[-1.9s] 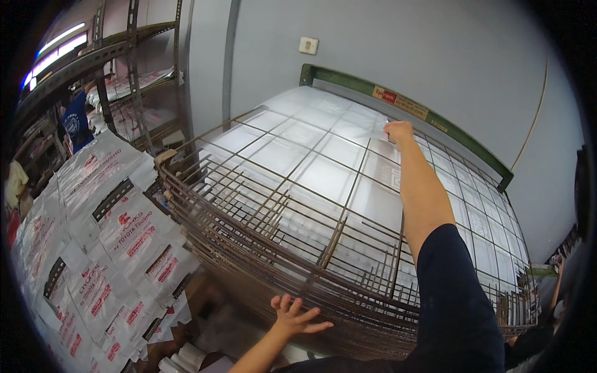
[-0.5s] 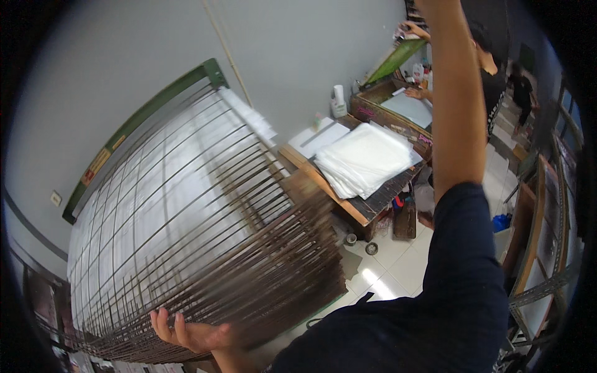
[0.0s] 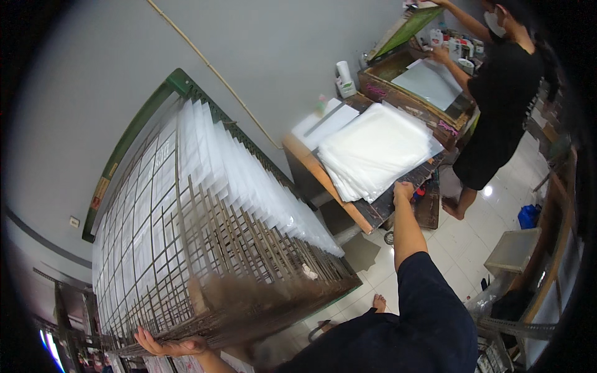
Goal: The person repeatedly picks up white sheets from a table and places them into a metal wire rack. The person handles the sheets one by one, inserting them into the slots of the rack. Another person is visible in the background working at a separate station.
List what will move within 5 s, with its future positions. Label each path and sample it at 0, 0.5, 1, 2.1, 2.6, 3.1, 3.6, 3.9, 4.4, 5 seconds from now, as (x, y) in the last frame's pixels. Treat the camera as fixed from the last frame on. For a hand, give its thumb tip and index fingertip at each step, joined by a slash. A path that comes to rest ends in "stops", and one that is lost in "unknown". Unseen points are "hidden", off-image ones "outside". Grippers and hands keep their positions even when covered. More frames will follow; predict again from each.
translucent white printed plastic sheet: (385, 148) (386, 148) (380, 148) (44, 302) (65, 296) (104, 224) (113, 220) (111, 226) (113, 222) hidden
left hand: (191, 344)/(143, 329) (194, 347)/(142, 335) (202, 349)/(149, 335) (147, 347)/(132, 345) (173, 338)/(147, 340) (176, 342)/(151, 342) (176, 343)/(150, 344) (177, 343)/(151, 344) (176, 344)/(150, 347) (171, 364)/(134, 352)
right hand: (396, 182)/(402, 183) (397, 182)/(399, 182) (407, 175)/(407, 173) unknown

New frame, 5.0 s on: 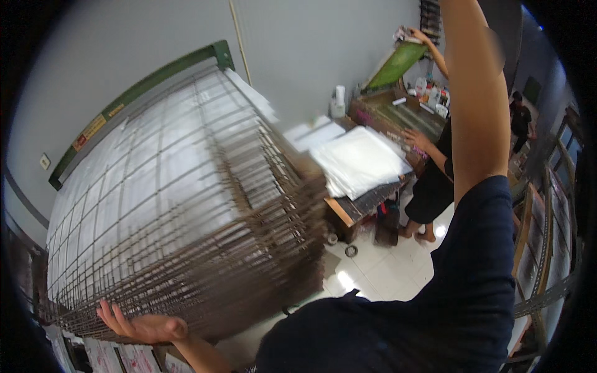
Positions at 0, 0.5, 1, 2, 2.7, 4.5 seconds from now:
translucent white printed plastic sheet: (368, 159) (358, 161) (363, 160) (376, 15) hidden (170, 110)
left hand: (167, 323)/(109, 305) (243, 264)/(161, 224) (260, 249)/(183, 223) (200, 297)/(148, 260) (147, 291)/(118, 276) (147, 300)/(126, 285)
right hand: outside (379, 173)/(382, 178) (374, 185)/(376, 190) outside unknown

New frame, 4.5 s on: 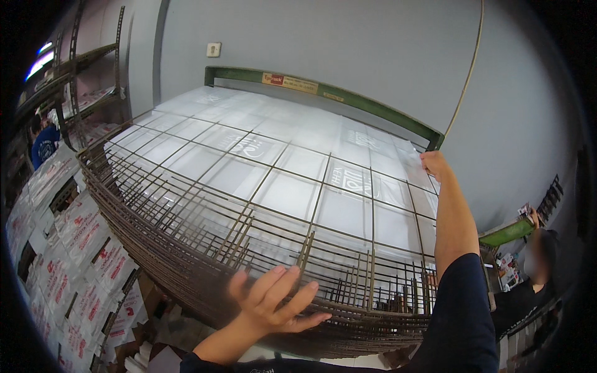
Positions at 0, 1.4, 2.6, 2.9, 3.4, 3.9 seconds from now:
translucent white printed plastic sheet: (375, 149) (405, 161) hidden hidden hidden hidden
left hand: (327, 315)/(314, 287) (316, 313)/(298, 281) (359, 323)/(341, 282) (393, 322)/(368, 294) (402, 322)/(368, 299) (403, 322)/(371, 300)
right hand: (425, 165)/(421, 158) (473, 65)/(470, 44) (451, 329)/(470, 307) (455, 328)/(465, 310) (447, 330)/(459, 312) (449, 331)/(459, 312)

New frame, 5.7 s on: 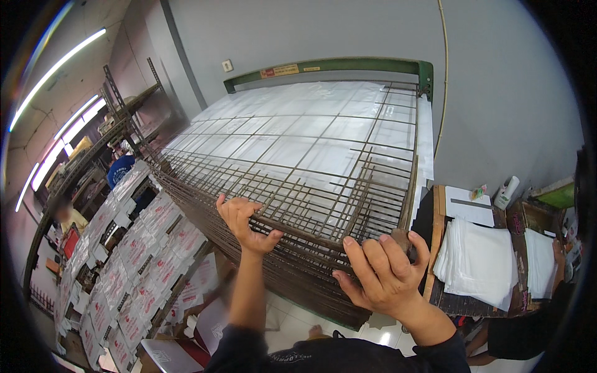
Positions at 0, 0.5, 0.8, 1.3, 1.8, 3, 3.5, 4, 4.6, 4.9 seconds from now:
left hand: (284, 232)/(258, 207) (284, 232)/(259, 208) (286, 229)/(261, 207) (288, 229)/(262, 206) (287, 228)/(262, 206) (291, 224)/(269, 204) (287, 232)/(264, 207) (266, 224)/(246, 201) stops
right hand: (347, 272)/(351, 243) (347, 271)/(353, 243) (349, 271)/(356, 244) (348, 271)/(356, 243) (346, 272)/(356, 244) (353, 264)/(372, 230) (344, 277)/(354, 248) (344, 272)/(348, 246) (343, 271)/(346, 245) (371, 299)/(394, 278)

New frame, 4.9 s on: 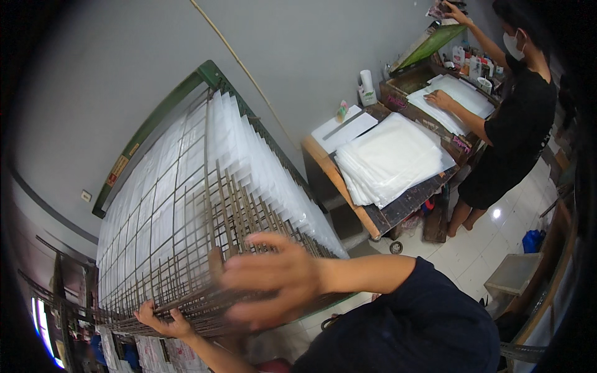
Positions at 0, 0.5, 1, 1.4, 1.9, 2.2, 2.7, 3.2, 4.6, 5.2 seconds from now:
translucent white printed plastic sheet: (457, 101) (457, 101) (388, 150) (378, 162) outside (94, 120) (66, 281) (67, 282) (93, 285) (95, 284)
left hand: (173, 308)/(151, 302) (168, 314)/(148, 306) (178, 313)/(156, 306) (182, 304)/(161, 299) (141, 317)/(121, 309) (139, 315)/(124, 309) (139, 316)/(128, 309) (141, 316)/(130, 308) (149, 318)/(139, 312) (147, 321)/(137, 312)
right hand: (256, 312)/(238, 292) (422, 181)/(406, 178) (401, 172)/(398, 172) (417, 129)/(425, 127) outside (20, 188)/(18, 168) unknown

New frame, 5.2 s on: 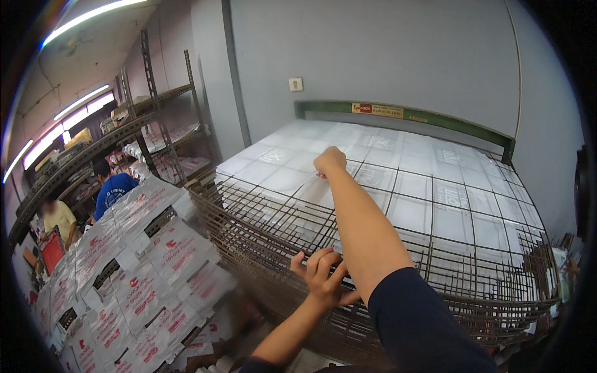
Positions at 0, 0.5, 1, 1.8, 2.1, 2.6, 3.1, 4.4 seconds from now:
translucent white printed plastic sheet: hidden hidden (560, 277) (560, 277) (546, 288) (568, 266) (571, 160) (370, 176)
left hand: (366, 287)/(345, 261) (367, 281)/(345, 257) (349, 279)/(319, 244) (467, 316)/(437, 289) (482, 324)/(449, 293) (493, 313)/(480, 286) (351, 259)/(318, 231) (311, 259)/(294, 233)
right hand: (323, 163)/(322, 166) (340, 82)/(356, 74) unknown

